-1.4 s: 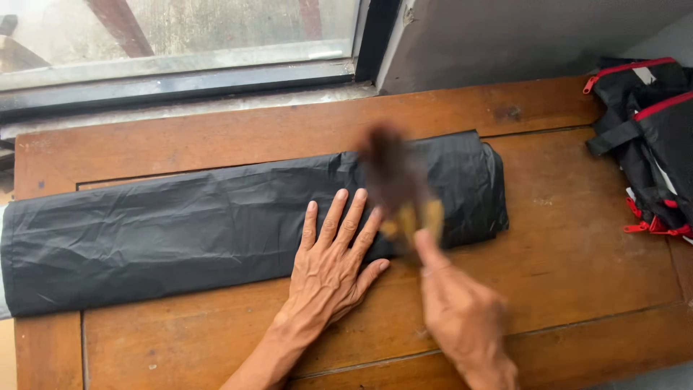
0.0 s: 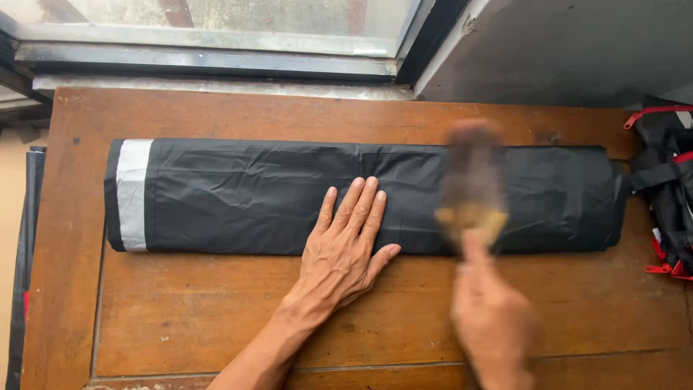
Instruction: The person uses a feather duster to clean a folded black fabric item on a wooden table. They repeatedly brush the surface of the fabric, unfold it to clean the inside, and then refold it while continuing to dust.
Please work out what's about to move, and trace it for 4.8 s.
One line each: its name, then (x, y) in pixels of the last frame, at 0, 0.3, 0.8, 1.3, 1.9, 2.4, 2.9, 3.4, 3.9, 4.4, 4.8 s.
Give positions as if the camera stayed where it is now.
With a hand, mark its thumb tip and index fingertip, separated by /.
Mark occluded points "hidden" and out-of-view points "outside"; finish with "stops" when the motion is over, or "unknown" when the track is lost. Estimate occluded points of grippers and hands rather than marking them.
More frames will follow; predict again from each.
feather duster: (472, 214) (469, 205) (494, 204) (397, 207) (430, 206) (376, 207) (309, 212) (241, 217) (184, 226) (225, 229) (375, 202)
left hand: (400, 245)/(384, 193) (397, 243)/(380, 191) (401, 248)/(383, 192) (388, 243)/(377, 190) (386, 259)/(376, 214) (336, 233)/(328, 208) (268, 239)/(314, 170) (352, 232)/(339, 227) (88, 173)/(140, 136) (160, 172)/(157, 135) (210, 192)/(170, 142)
right hand: (467, 270)/(472, 234) (471, 260)/(473, 224) (493, 252)/(498, 217) (396, 261)/(394, 223) (431, 256)/(437, 219) (366, 260)/(372, 224) unknown

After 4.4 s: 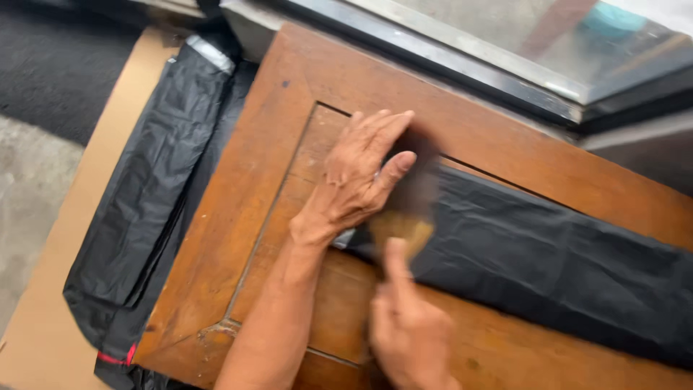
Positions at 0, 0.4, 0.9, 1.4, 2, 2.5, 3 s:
feather duster: (402, 225) (550, 253) (536, 248) outside outside outside (640, 344)
folded black fabric with a silver stripe: (527, 255) (527, 255) (527, 255) (527, 255) (527, 255) (527, 255) (536, 283)
left hand: (408, 159)/(409, 118) (419, 189)/(410, 127) (581, 277)/(586, 211) (523, 261)/(538, 203) (513, 255)/(528, 198) (479, 276)/(518, 195) (497, 254)/(501, 235)
right hand: (384, 296)/(394, 243) (533, 316)/(547, 269) (500, 321)/(506, 279) outside outside (682, 371)/outside outside/(659, 381)

